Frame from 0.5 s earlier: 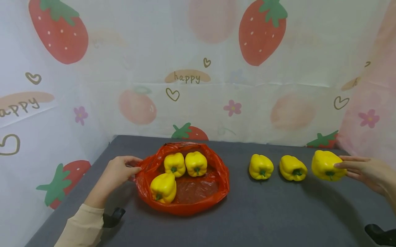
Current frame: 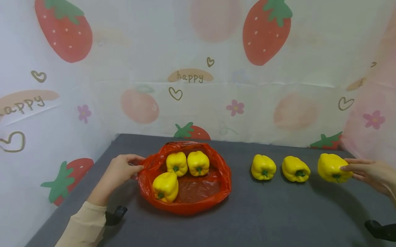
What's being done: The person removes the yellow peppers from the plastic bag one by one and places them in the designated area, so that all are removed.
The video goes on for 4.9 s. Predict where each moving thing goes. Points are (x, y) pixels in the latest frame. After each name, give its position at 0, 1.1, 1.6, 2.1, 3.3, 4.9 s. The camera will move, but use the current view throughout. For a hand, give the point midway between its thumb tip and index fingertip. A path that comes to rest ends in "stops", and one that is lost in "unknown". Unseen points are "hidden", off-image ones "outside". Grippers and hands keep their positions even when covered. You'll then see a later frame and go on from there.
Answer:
right hand: (333, 157) (325, 163) unknown

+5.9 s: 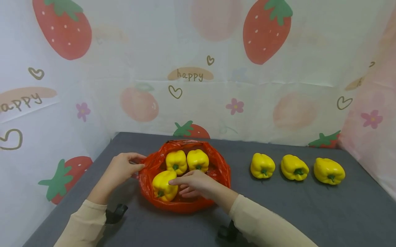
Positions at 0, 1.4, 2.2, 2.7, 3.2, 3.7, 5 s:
yellow bell pepper: (165, 186) (167, 186) (186, 181) (202, 181) (226, 183) (244, 187) (271, 199)
right hand: (173, 177) (170, 176) (191, 171) (206, 170) (228, 171) (246, 176) (270, 188)

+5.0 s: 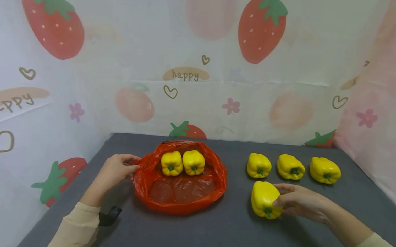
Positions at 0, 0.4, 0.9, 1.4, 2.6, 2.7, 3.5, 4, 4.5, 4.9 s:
right hand: (266, 188) (268, 188) (269, 189) (269, 182) (229, 158) (225, 158) (203, 154) (196, 152) (192, 153) (190, 154)

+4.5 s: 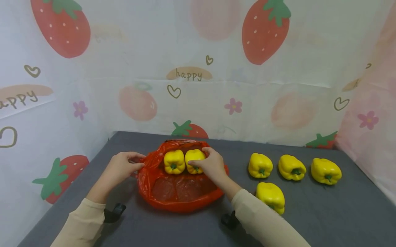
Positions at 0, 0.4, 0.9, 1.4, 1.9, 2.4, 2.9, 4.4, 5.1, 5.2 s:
yellow bell pepper: (196, 161) (195, 161) (195, 161) (197, 159) (203, 159) (213, 161) (230, 164) (288, 174) (301, 183) (302, 185)
right hand: (194, 152) (193, 153) (193, 154) (196, 152) (202, 151) (212, 154) (229, 156) (283, 165) (296, 174) (297, 175)

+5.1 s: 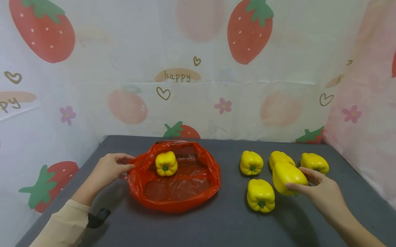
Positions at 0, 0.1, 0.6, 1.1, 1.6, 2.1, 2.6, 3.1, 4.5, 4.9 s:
yellow bell pepper: (289, 178) (290, 180) (293, 188) stops
right hand: (285, 169) (286, 171) (288, 178) (289, 179) (288, 180) (290, 178) (266, 154) (220, 151) (174, 153) (169, 158)

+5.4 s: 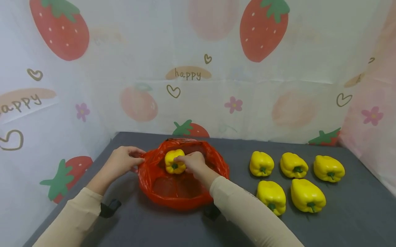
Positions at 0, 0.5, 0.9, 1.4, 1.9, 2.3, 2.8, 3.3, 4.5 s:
yellow bell pepper: (176, 161) (180, 162) (189, 163) (207, 157) (229, 155) (243, 157) (263, 159) (274, 162) hidden
right hand: (178, 157) (183, 157) (192, 156) (211, 152) (231, 149) (245, 150) (266, 152) (276, 156) unknown

